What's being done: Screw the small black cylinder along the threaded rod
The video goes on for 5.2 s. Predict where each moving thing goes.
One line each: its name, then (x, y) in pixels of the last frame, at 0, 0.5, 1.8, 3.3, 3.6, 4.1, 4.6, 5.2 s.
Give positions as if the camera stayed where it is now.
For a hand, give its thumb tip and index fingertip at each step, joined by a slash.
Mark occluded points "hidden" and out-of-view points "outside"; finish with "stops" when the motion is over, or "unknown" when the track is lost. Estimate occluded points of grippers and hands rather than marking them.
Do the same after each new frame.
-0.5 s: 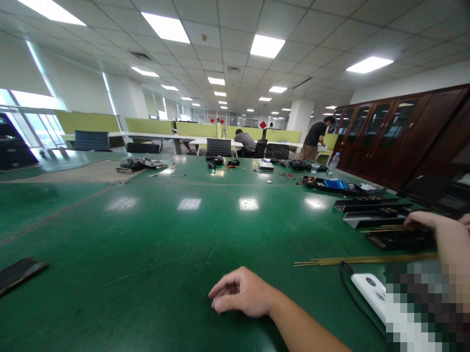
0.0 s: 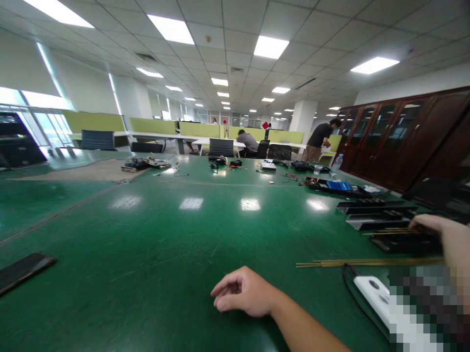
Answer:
black and silver cylinder with threaded rod: hidden (152, 263) (216, 277) stops
right hand: (218, 311)/(212, 295) (220, 292)/(218, 280) (223, 283)/(219, 275) (222, 283)/(221, 283) stops

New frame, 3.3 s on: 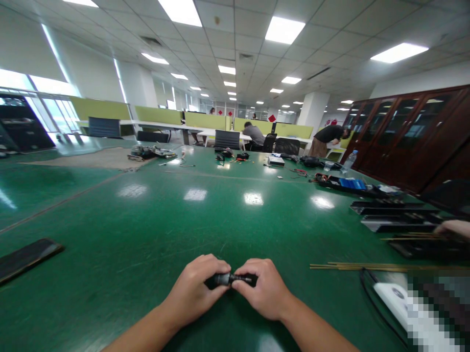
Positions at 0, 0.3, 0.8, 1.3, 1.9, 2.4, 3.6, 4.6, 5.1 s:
left hand: (226, 284)/(230, 273) (225, 284)/(229, 273) (225, 284)/(229, 273) (224, 282)/(228, 272) (223, 281)/(228, 270) (224, 280)/(228, 270) (223, 279)/(227, 268) (221, 278)/(225, 267) (220, 275)/(223, 264)
right hand: (235, 284)/(234, 283) (235, 284)/(234, 283) (236, 283)/(235, 284) (237, 282)/(236, 284) (238, 282)/(236, 282) (237, 283)/(236, 280) (238, 280)/(236, 281) (239, 277)/(237, 278) (242, 275)/(240, 275)

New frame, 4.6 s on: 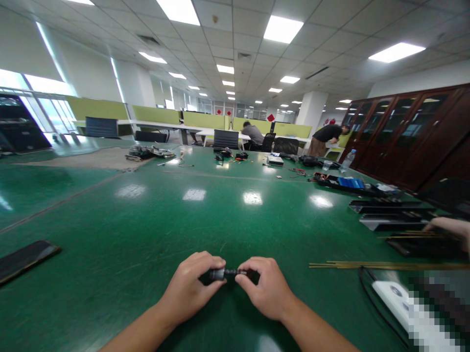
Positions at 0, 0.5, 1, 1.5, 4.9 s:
right hand: (239, 277)/(237, 278) (241, 275)/(239, 275) (244, 273)/(241, 273) (245, 271)/(242, 273) (241, 351)/(219, 316)

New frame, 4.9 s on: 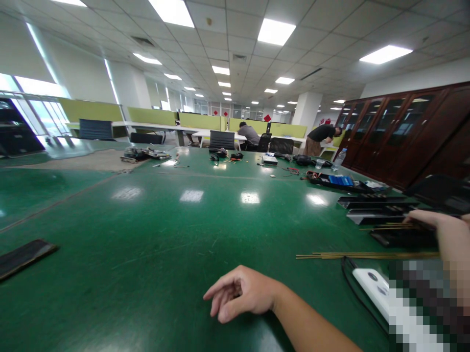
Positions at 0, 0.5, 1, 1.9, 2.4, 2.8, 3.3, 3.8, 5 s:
black and silver cylinder with threaded rod: hidden hidden (155, 236) (214, 262) (215, 269) stops
right hand: (224, 325)/(206, 299) (226, 329)/(207, 300) (227, 266)/(224, 260) (228, 275)/(226, 254) (221, 277)/(219, 265) (221, 277)/(218, 265) (221, 275)/(217, 270) (221, 276)/(218, 272) (220, 274)/(220, 273)

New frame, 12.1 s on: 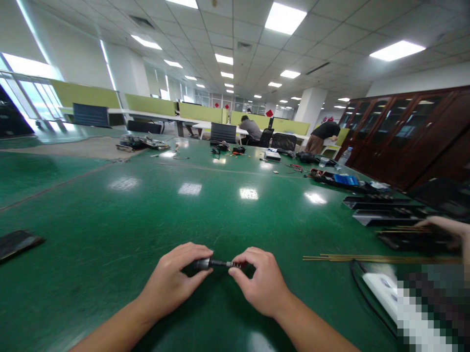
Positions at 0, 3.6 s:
right hand: (234, 269)/(233, 268) (220, 333)/(213, 303)

